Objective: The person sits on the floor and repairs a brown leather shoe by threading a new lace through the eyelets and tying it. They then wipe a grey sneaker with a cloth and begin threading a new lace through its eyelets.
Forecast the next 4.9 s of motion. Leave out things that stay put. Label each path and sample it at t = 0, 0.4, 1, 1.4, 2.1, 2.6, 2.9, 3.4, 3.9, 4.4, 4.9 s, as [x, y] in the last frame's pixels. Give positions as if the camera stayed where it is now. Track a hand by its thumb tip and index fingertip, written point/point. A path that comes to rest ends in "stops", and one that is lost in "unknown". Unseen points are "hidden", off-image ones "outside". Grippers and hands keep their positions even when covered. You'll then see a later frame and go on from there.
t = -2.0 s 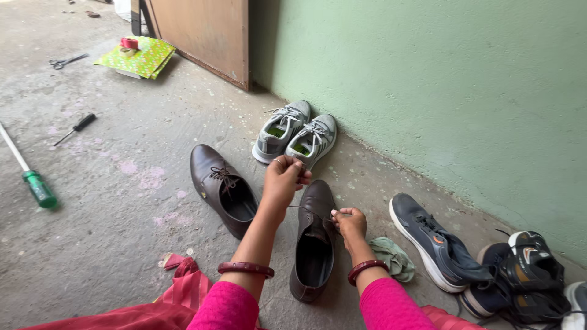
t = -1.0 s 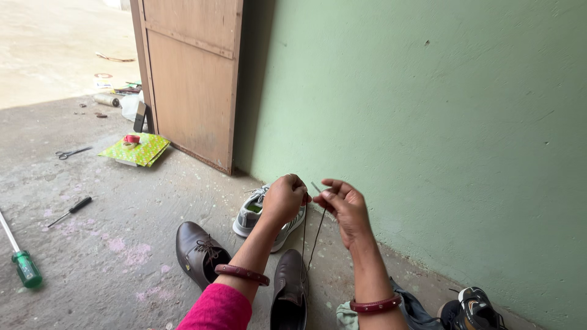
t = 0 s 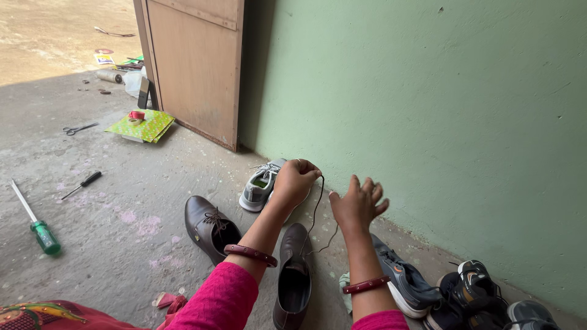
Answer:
dark brown shoelace: [312, 227] [312, 257] [323, 266] [324, 267] [321, 266] [323, 266] [285, 254] [285, 253] [286, 251] [310, 257] [312, 255]
left hand: [317, 174]/[315, 176] [312, 189]/[308, 189] [289, 263]/[280, 250] [276, 254]/[278, 249] [278, 246]/[279, 249] [278, 244]/[279, 247] [248, 207]/[250, 208] [220, 172]/[220, 174] [274, 191]/[276, 189] [301, 250]/[304, 247] [301, 251]/[303, 249]
right hand: [335, 195]/[357, 176] [318, 195]/[311, 188] [297, 252]/[297, 251] [290, 253]/[290, 251] [288, 253]/[289, 251] [289, 254]/[291, 245] [295, 276]/[311, 256] [302, 294]/[314, 272] [301, 266]/[311, 255] [318, 259]/[314, 257] [316, 261]/[311, 260]

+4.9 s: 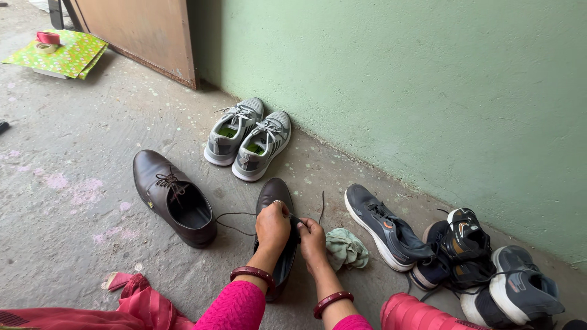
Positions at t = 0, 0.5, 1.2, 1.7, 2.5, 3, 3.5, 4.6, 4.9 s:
brown leather shoe: [284, 240] [282, 238] [283, 238] [275, 245] [273, 243] stops
dark brown shoelace: [295, 218] [293, 217] [296, 214] [306, 215] [273, 214] [301, 209] [295, 212] [308, 218] [311, 223]
left hand: [282, 215]/[285, 213] [284, 212]/[286, 210] [282, 214]/[289, 209] [257, 214]/[260, 206] [258, 222]/[258, 217] [256, 221]/[258, 215] [258, 221]/[259, 214] [263, 224]/[261, 219] [263, 225]/[267, 212]
right hand: [299, 224]/[294, 222] [301, 218]/[293, 214] [327, 198]/[323, 198] [404, 154]/[398, 152] [291, 199]/[285, 197] [353, 172]/[353, 171] [319, 190]/[319, 191] [374, 207]/[373, 211] [362, 249]/[368, 248]

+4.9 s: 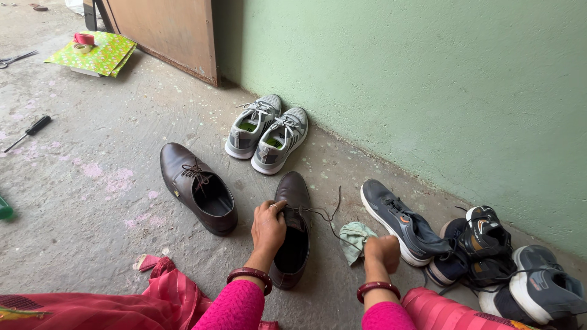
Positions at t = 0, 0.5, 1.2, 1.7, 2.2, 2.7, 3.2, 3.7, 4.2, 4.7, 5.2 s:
dark brown shoelace: [326, 216] [319, 216] [310, 204] [302, 203] [323, 227] [323, 228] [323, 227] [322, 227] [322, 227] [321, 225] [275, 209]
left hand: [280, 214]/[284, 202] [278, 216]/[287, 205] [279, 215]/[276, 211] [274, 215]/[273, 209] [273, 212]/[272, 207] [274, 213]/[272, 207] [274, 212]/[273, 206] [273, 212]/[272, 206] [275, 212]/[273, 205] [278, 202]/[279, 205] [216, 185]/[218, 184]
right hand: [375, 242]/[381, 242] [353, 211]/[354, 209] [325, 161]/[320, 153] [304, 170]/[303, 160] [291, 210]/[292, 211] [289, 210]/[290, 210] [287, 209]/[288, 209] [285, 209]/[286, 209] [287, 208]/[286, 207] [285, 210]/[289, 204] [315, 220]/[328, 201]

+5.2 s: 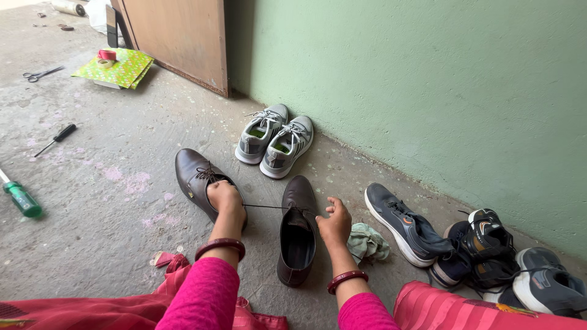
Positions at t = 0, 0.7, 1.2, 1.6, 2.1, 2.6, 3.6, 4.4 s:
dark brown shoelace: [280, 207] [294, 210] [304, 208] [305, 213] [310, 212] [309, 202] [311, 204] [312, 192]
left hand: [224, 184]/[227, 183] [275, 212]/[282, 205] [282, 208]/[280, 206] [281, 212]/[274, 208] [288, 192]/[283, 197] [295, 174]/[287, 181] [331, 176]/[330, 166] [334, 168]/[332, 152]
right hand: [318, 217]/[330, 199] [311, 220]/[314, 206] [331, 210]/[328, 213] [336, 214]/[333, 220] [365, 177]/[368, 177] [383, 134]/[383, 130] [347, 139]/[350, 141] [376, 129]/[368, 121]

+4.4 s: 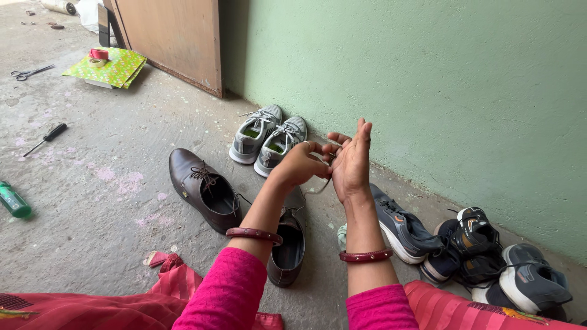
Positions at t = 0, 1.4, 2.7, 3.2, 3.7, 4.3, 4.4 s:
dark brown shoelace: [307, 194] [302, 208] [284, 211] [264, 203] [263, 208] [275, 208] [273, 204]
left hand: [328, 170]/[326, 155] [280, 220]/[275, 214] [275, 210]/[274, 209] [211, 161]/[212, 162] [236, 208]/[234, 210] [257, 179]/[250, 185] [274, 172]/[263, 176]
right hand: [370, 132]/[362, 125] [341, 182]/[342, 180] [282, 216]/[284, 211] [298, 221]/[307, 207] [293, 229]/[300, 212] [293, 214]/[300, 204] [290, 201]/[297, 192]

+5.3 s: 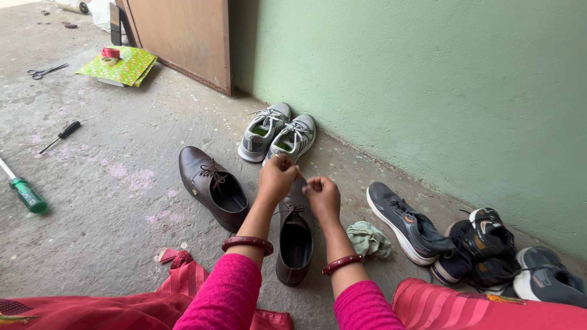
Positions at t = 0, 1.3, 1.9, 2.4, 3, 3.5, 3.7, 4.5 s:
dark brown shoelace: [295, 200] [271, 214] [270, 217] [271, 218] [317, 204] [314, 196] [322, 193] [311, 209]
left hand: [297, 167]/[295, 168] [304, 209]/[302, 209] [302, 209]/[304, 210] [304, 211]/[303, 210] [305, 212]/[306, 201] [328, 176]/[328, 184] [340, 172]/[340, 173] [296, 207]/[284, 206]
right hand: [304, 186]/[308, 183] [314, 211]/[311, 211] [314, 211]/[310, 211] [311, 212]/[310, 213] [371, 165]/[368, 165] [356, 171]/[352, 166] [326, 195]/[320, 195] [347, 193]/[333, 198]

